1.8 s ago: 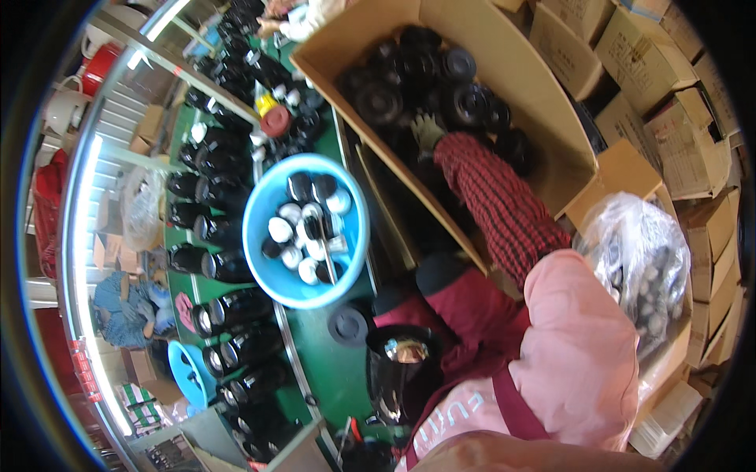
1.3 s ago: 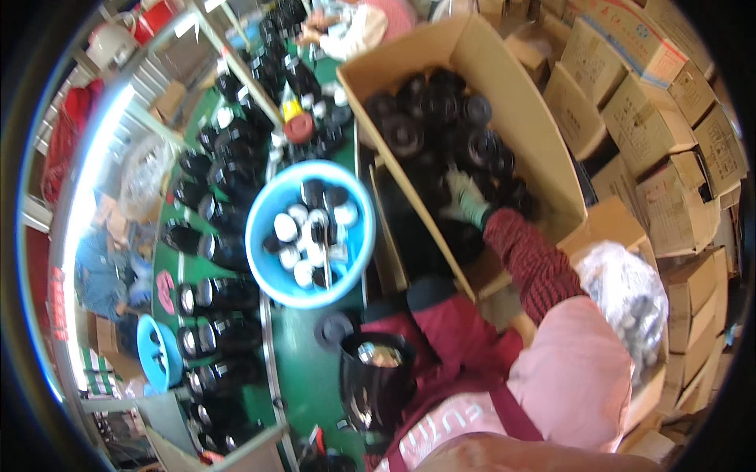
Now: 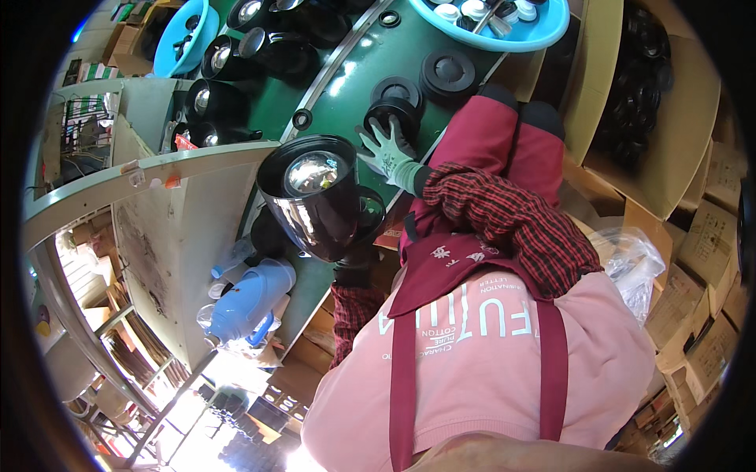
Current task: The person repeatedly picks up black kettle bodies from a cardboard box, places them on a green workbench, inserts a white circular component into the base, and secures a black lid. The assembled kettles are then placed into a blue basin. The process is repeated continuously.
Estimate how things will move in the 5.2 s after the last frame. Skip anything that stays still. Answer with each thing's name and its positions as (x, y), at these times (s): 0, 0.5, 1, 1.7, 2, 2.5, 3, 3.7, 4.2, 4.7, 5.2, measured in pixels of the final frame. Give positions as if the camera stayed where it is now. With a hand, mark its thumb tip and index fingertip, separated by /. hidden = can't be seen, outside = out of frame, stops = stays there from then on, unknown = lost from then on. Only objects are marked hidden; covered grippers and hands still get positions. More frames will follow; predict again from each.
black kettle body: (317, 198) (344, 197) (405, 193) (446, 206) (446, 200) (368, 209) (420, 203) (432, 209) (415, 250) (436, 239) (400, 270)
black round base cap: (391, 122) (445, 122) (497, 174) (504, 178) (511, 166) (401, 165) (462, 149) (475, 158) (461, 214) (489, 189) (439, 240)
black round base cap: (398, 94) (398, 94) (398, 94) (398, 94) (398, 94) (398, 94) (407, 95) (368, 77) (298, 233) (309, 263) (314, 261)
black round base cap: hidden (393, 126) (393, 126) (393, 126) (393, 126) (393, 126) (393, 126) (393, 126) (393, 126) (400, 105) (401, 90)
left hand: (354, 214)/(349, 202) (348, 214)/(344, 199) (371, 194)/(369, 173) (429, 218)/(420, 161) (405, 204)/(394, 154) (354, 235)/(345, 209) (374, 235)/(379, 212) (381, 238)/(398, 216) (372, 260)/(380, 233) (390, 250)/(395, 220) (359, 279)/(355, 258)
right hand: (379, 179)/(354, 148) (432, 157)/(434, 91) (474, 229)/(492, 128) (487, 148)/(473, 123) (507, 148)/(478, 127) (387, 91)/(374, 63) (408, 86)/(396, 71) (371, 67)/(378, 57) (332, 220)/(308, 219) (416, 133)/(392, 124) (371, 224)/(351, 221)

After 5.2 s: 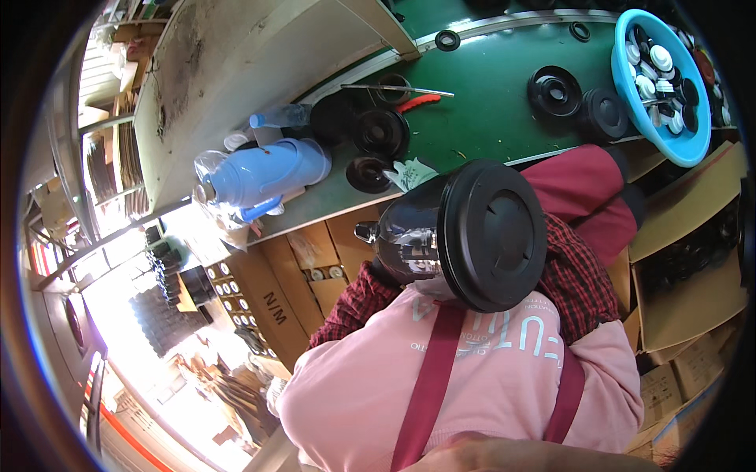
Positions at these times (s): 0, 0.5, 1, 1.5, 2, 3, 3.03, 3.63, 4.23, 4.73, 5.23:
black kettle body: (443, 236) (447, 201) (556, 171) (608, 213) (585, 215) (617, 243) (627, 251) (609, 273) (607, 274) (642, 273) (601, 233)
black round base cap: (496, 235) (466, 195) (629, 174) (659, 238) (620, 249) hidden hidden hidden hidden hidden (603, 226)
black round base cap: (369, 173) (380, 134) (373, 135) stops
metal T-handle wrench: (656, 110) (656, 110) (656, 110) (656, 110) (656, 110) (656, 110) (656, 110) (656, 110) (656, 110) (656, 110) (636, 96)
left hand: (401, 220)/(405, 196) (413, 195)/(407, 170) (483, 161)/(489, 117) (538, 186)/(563, 142) (539, 165)/(558, 143) (608, 226)/(650, 188) (615, 236)/(660, 191) (598, 317)/(619, 286) (600, 324)/(663, 246) (568, 285)/(632, 240) (579, 256)/(613, 229)
right hand: (440, 175)/(421, 160) (462, 136)/(458, 114) (628, 182)/(626, 134) (654, 247)/(673, 204) (636, 234)/(636, 198) (589, 247)/(614, 214) (592, 251)/(616, 217) (603, 242)/(591, 211) (572, 247)/(600, 223) (668, 268)/(667, 235) (624, 96)/(631, 93)

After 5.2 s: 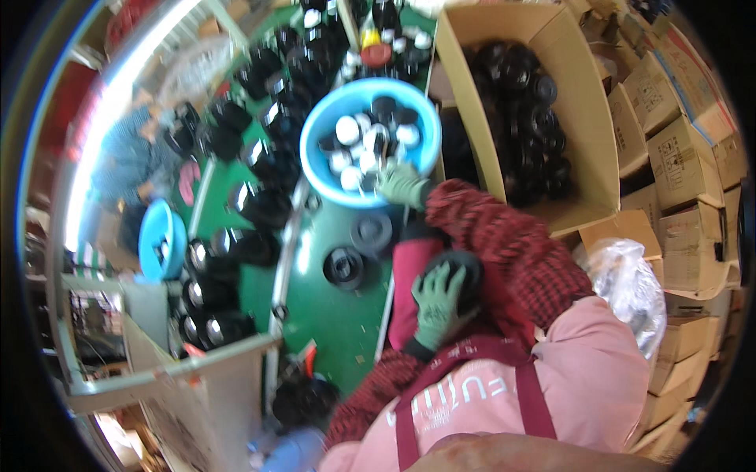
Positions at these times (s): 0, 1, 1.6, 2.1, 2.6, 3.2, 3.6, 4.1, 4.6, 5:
black round base cap: (457, 276) (460, 272) (449, 273) (449, 275) (445, 282) (441, 290) (439, 295) (453, 296) stops
metal T-handle wrench: (376, 175) (458, 253) (446, 256) (450, 259) (432, 292) (430, 285) (429, 283) (448, 280) (456, 285) (461, 291)
left hand: (475, 307)/(463, 268) (445, 254)/(442, 241) (428, 254)/(434, 241) (436, 256)/(440, 245) (467, 226)/(465, 199) (442, 271)/(422, 256) (415, 285)/(425, 266) (429, 287)/(444, 268) (449, 273)/(462, 267) (462, 277)/(477, 272)
right hand: (376, 183)/(377, 172) (478, 252)/(460, 236) (470, 267)/(457, 235) (473, 262)/(456, 238) (434, 297)/(415, 294) (401, 243)/(401, 237) (427, 279)/(438, 262) (469, 295)/(477, 287) (448, 306)/(450, 311) (440, 322)/(437, 321)

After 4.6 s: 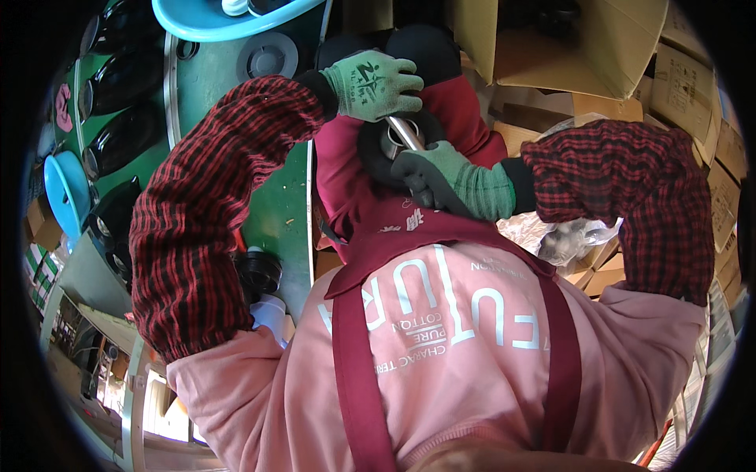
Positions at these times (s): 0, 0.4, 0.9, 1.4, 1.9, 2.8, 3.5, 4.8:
black kettle body: (396, 151) (396, 151) (396, 151) (432, 144) (298, 175) (269, 205) (248, 195) (234, 220)
black round base cap: (398, 144) (403, 148) (395, 133) (437, 142) hidden hidden hidden hidden
metal T-handle wrench: (403, 133) (411, 142) (424, 15) outside stops
left hand: (392, 111)/(413, 104) (412, 119)/(434, 115) (355, 121)/(343, 65) (436, 173)/(425, 117) (221, 196)/(233, 145) (296, 217)/(244, 222) (270, 218)/(230, 211) (347, 176)/(278, 150)
right hand: (391, 166)/(395, 169) (382, 188)/(377, 182) (399, 41)/(403, 73) outside/(361, 1) (395, 192)/(370, 130) (313, 208)/(305, 179) outside (305, 17)/(288, 17)

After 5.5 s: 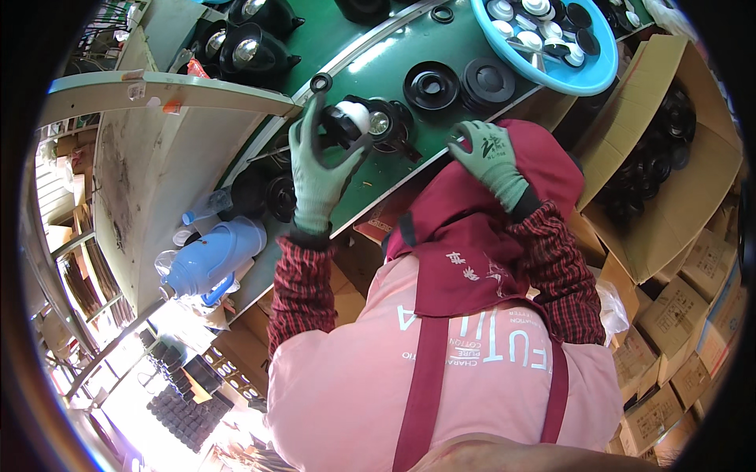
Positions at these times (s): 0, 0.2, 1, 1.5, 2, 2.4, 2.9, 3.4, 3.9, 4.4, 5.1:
black kettle body: (385, 125) (388, 125) (390, 128) (384, 123) (384, 126) (384, 127) (384, 127) (390, 145) (385, 143) (350, 25) (344, 11)
black and white kettle lid: (345, 122) (376, 117) (374, 120) (369, 115) (372, 121) (378, 124) (365, 123) (375, 132) (365, 138) (315, 19) outside
left hand: (367, 151)/(323, 102) (386, 143)/(367, 89) (357, 147)/(381, 94) (365, 142)/(365, 88) (354, 151)/(383, 93) (361, 145)/(402, 92) (365, 146)/(381, 101) (365, 164)/(399, 118) (370, 170)/(385, 117) (319, 44)/(334, 4) (284, 55)/(271, 36)
right hand: (446, 150)/(457, 136) (393, 165)/(404, 142) (377, 155)/(390, 135) (374, 153)/(388, 137) (377, 155)/(392, 136) (378, 154)/(392, 135) (394, 155)/(403, 137) (413, 143)/(408, 124) (409, 148)/(404, 128) (415, 122)/(426, 89) (431, 182)/(428, 170)

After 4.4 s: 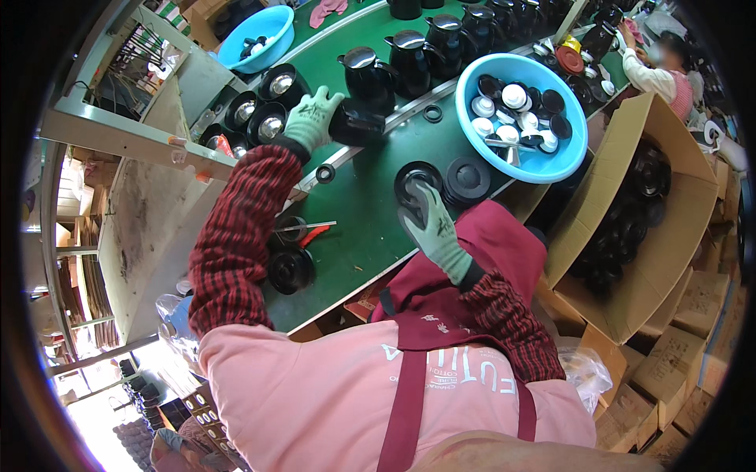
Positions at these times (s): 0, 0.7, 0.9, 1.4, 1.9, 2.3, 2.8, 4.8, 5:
black kettle body: (354, 124) (350, 110) (350, 110) (350, 110) (340, 100) (358, 107) stops
black kettle body: (270, 125) (279, 130) (315, 155) (427, 232) (456, 229) (453, 242) (406, 275) (381, 265) (402, 267)
black round base cap: (417, 183) (417, 183) (417, 183) (417, 183) (417, 183) (417, 183) (417, 183) (423, 237) (444, 253)
black and white kettle lid: (326, 116) (336, 87) (336, 87) (336, 87) (326, 79) (345, 84) stops
left hand: (327, 138)/(342, 102) (296, 140)/(287, 120) (316, 176)/(320, 148) (371, 160)/(373, 148) (371, 138)/(364, 127) (398, 247)/(410, 216) (401, 279)/(401, 258) (364, 279)/(365, 251) (380, 280)/(384, 251)
right hand: (403, 217)/(413, 188) (415, 269)/(413, 258) (407, 261)/(409, 235) (441, 265)/(449, 244) (477, 267)/(497, 250) (484, 271)/(492, 252) (432, 296)/(441, 270) (419, 276)/(437, 200) (427, 303)/(453, 221)

